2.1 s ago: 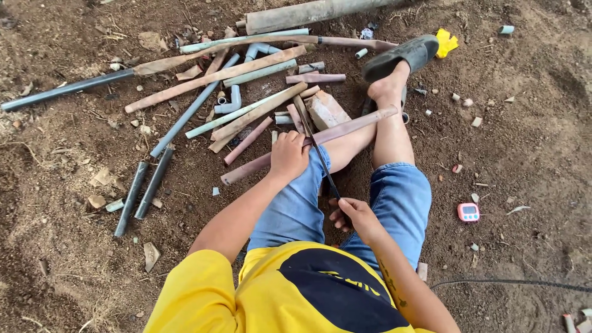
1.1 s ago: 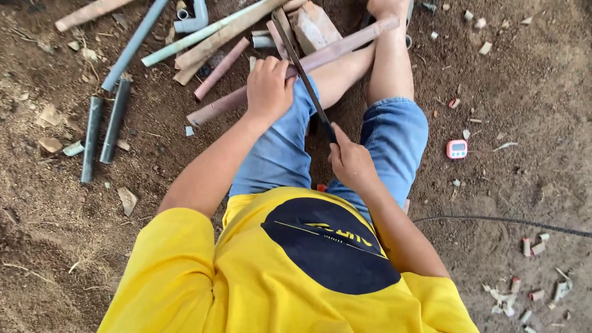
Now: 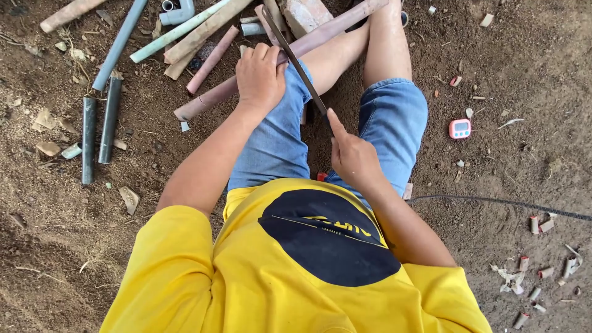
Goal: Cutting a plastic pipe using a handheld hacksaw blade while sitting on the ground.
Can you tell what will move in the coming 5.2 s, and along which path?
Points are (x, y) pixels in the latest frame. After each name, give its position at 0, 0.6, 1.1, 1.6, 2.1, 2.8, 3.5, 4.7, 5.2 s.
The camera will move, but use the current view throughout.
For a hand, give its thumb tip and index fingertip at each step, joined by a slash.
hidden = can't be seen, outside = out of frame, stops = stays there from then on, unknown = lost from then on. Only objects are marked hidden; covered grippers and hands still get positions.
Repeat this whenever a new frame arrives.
dark hacksaw blade with black handle: (300, 71) (296, 61) (295, 63) (293, 60) (291, 61) (293, 65) (299, 75) (297, 73) (297, 64)
left hand: (282, 63)/(277, 48) (282, 60)/(278, 48) (282, 59)/(279, 48) (291, 72)/(281, 58) (293, 75)/(282, 62) (290, 77)/(282, 64) (289, 73)/(281, 62) (287, 68)/(280, 57) (287, 63)/(279, 48)
right hand: (338, 141)/(334, 109) (327, 127)/(323, 94) (326, 131)/(320, 97) (329, 126)/(322, 94) (328, 126)/(320, 95) (326, 134)/(319, 101) (336, 146)/(330, 115) (324, 145)/(323, 110) (319, 142)/(323, 105)

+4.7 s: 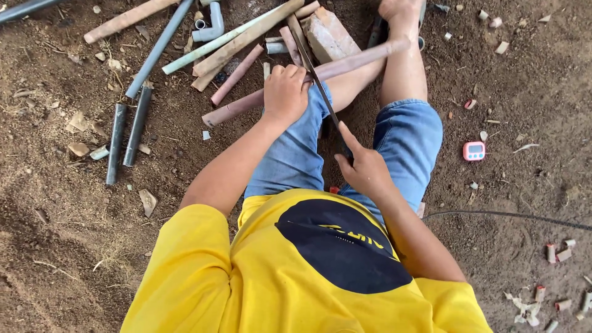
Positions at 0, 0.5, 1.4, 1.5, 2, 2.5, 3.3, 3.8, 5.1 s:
long dusty pink plastic pipe: (307, 78) (310, 71) (305, 58) (304, 56) (307, 56) (307, 52) stops
dark hacksaw blade with black handle: (320, 88) (320, 80) (317, 79) (320, 75) (321, 80) (322, 75) (319, 63) (318, 64) (322, 70)
left hand: (310, 84)/(304, 74) (310, 80)/(304, 67) (305, 68)/(301, 54) (307, 69)/(301, 53) (306, 68)/(302, 54) (308, 63)/(304, 48) stops
right hand: (341, 156)/(342, 123) (337, 153)/(342, 118) (338, 135)/(337, 115) (341, 133)/(336, 122) (341, 133)/(339, 122) (341, 122)/(336, 114) (331, 102)/(322, 98) (330, 103)/(320, 99) (340, 116)/(330, 110)

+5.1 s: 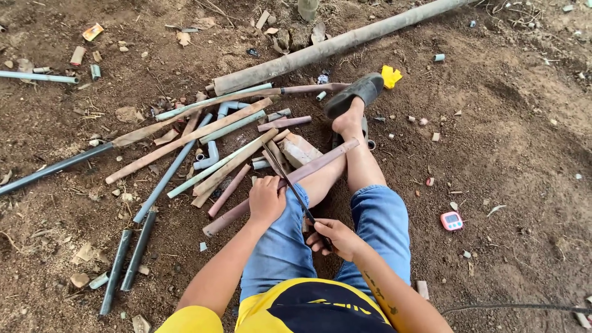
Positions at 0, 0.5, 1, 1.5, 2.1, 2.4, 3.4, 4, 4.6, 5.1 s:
long dusty pink plastic pipe: (283, 182) (285, 182) (285, 181) (284, 180) (283, 179) (285, 180) (283, 180) (284, 182) (295, 175) (308, 157)
dark hacksaw blade with black handle: (295, 192) (296, 196) (294, 191) (293, 189) (298, 196) (292, 185) (296, 195) (299, 195) (306, 191) (315, 185)
left hand: (284, 190)/(279, 180) (285, 190)/(279, 179) (284, 187)/(280, 179) (284, 188)/(280, 177) (284, 188)/(280, 178) (286, 189)/(281, 179) (284, 189)/(279, 180) (286, 189)/(282, 178) (293, 182)/(289, 174) (300, 167)/(294, 162)
right hand: (316, 223)/(308, 222) (315, 227)/(308, 223) (311, 223)/(304, 221) (311, 218)/(305, 219) (315, 224)/(309, 227) (309, 213)/(302, 217) (317, 225)/(309, 230) (317, 222)/(308, 228) (327, 222)/(318, 225) (335, 216)/(323, 214)

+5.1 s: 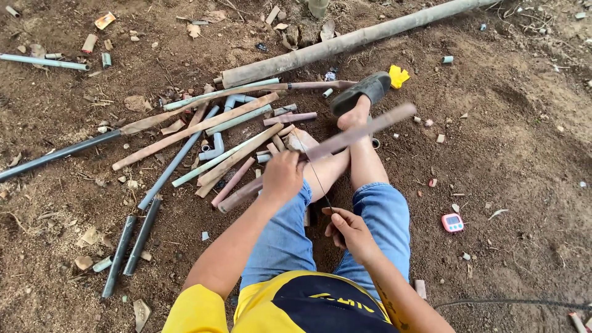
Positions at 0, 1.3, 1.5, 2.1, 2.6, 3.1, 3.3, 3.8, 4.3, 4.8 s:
long dusty pink plastic pipe: (312, 154) (308, 156) (307, 154) (300, 150) (309, 171) (303, 159) (302, 162) (300, 159) (301, 167) (301, 165)
dark hacksaw blade with black handle: (318, 182) (312, 178) (311, 178) (309, 179) (311, 178) (310, 182) (307, 179) (307, 180) (305, 180) (305, 171)
left hand: (303, 164)/(297, 159) (299, 164)/(294, 157) (299, 163)/(294, 156) (290, 160)/(287, 155) (306, 179)/(301, 170) (295, 169)/(293, 163) (295, 171)/(291, 164) (295, 169)/(290, 162) (294, 176)/(289, 171) (296, 174)/(291, 165)

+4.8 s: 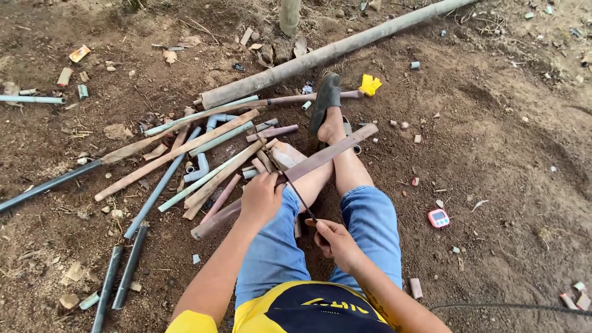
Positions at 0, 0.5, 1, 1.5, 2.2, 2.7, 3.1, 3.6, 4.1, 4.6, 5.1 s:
long dusty pink plastic pipe: (287, 177) (288, 184) (273, 178) (289, 182) (289, 182) (286, 179) (293, 187) (292, 186) (290, 194) (288, 203) (281, 205)
dark hacksaw blade with black handle: (290, 183) (294, 191) (287, 192) (289, 182) (294, 193) (294, 195) (299, 198) (297, 200) (298, 203) (289, 207) (291, 213)
left hand: (282, 186)/(277, 178) (288, 191)/(283, 186) (272, 185)/(267, 176) (284, 189)/(281, 181) (284, 191)/(279, 183) (281, 189)/(275, 181) (288, 197)/(284, 189) (285, 195)/(282, 187) (288, 203)/(285, 197) (281, 210)/(278, 204) (279, 211)/(275, 204)
right hand: (320, 223)/(307, 222) (317, 223)/(306, 223) (317, 226)/(304, 225) (317, 224)/(306, 221) (319, 226)/(307, 223) (319, 226)/(307, 224) (320, 225)/(310, 224) (321, 229)/(309, 227) (320, 229)/(309, 228) (321, 242)/(311, 246) (322, 248)/(312, 253)

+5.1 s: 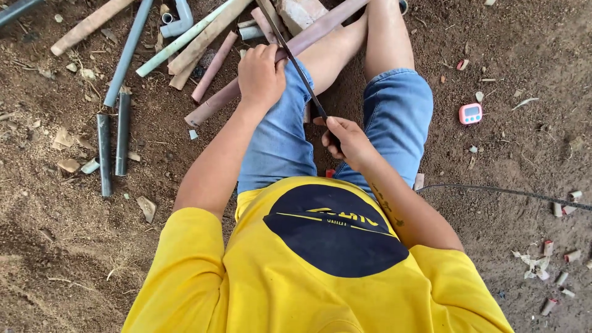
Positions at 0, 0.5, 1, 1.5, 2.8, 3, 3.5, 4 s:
long dusty pink plastic pipe: (284, 52) (284, 56) (280, 62) (281, 61) (274, 58) (281, 62) (289, 47) (294, 10)
dark hacksaw blade with black handle: (297, 68) (296, 69) (299, 74) (300, 73) (293, 65) (291, 60) (298, 59) (303, 49)
left hand: (281, 61)/(275, 50) (283, 65)/(276, 51) (286, 73)/(278, 61) (285, 74)/(280, 58) (278, 63)/(273, 50) (282, 64)/(279, 56) (285, 62)/(278, 50) (283, 31)/(275, 19)
right hand: (331, 119)/(316, 122) (330, 121)/(317, 124) (331, 120)/(319, 124) (329, 116)/(317, 121) (325, 113)/(311, 120) (322, 106)/(308, 113) (327, 107)/(316, 108) (336, 103)/(321, 99)

